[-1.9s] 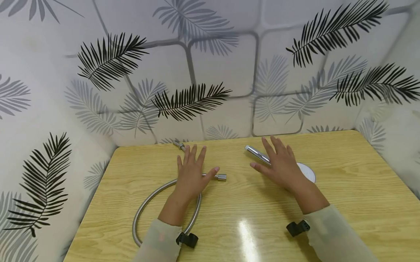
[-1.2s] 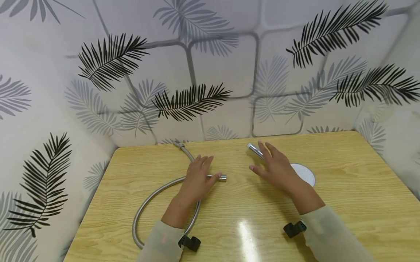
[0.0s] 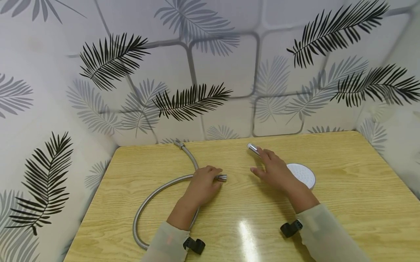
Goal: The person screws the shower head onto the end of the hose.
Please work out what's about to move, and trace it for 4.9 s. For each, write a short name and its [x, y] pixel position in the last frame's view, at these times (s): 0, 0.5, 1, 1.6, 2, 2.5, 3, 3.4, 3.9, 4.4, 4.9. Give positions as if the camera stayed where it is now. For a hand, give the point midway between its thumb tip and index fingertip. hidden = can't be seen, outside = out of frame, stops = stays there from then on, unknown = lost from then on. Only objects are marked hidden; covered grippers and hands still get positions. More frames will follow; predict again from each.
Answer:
chrome and white shower head: [293, 169] [291, 170] [288, 170] [288, 170] [287, 172] [286, 176] stops
left hand: [222, 172] [222, 173] [222, 174] [220, 175] [222, 176] [225, 175] [226, 175] stops
right hand: [252, 155] [252, 158] [249, 162] [248, 167] [246, 169] [244, 171] [241, 173] stops

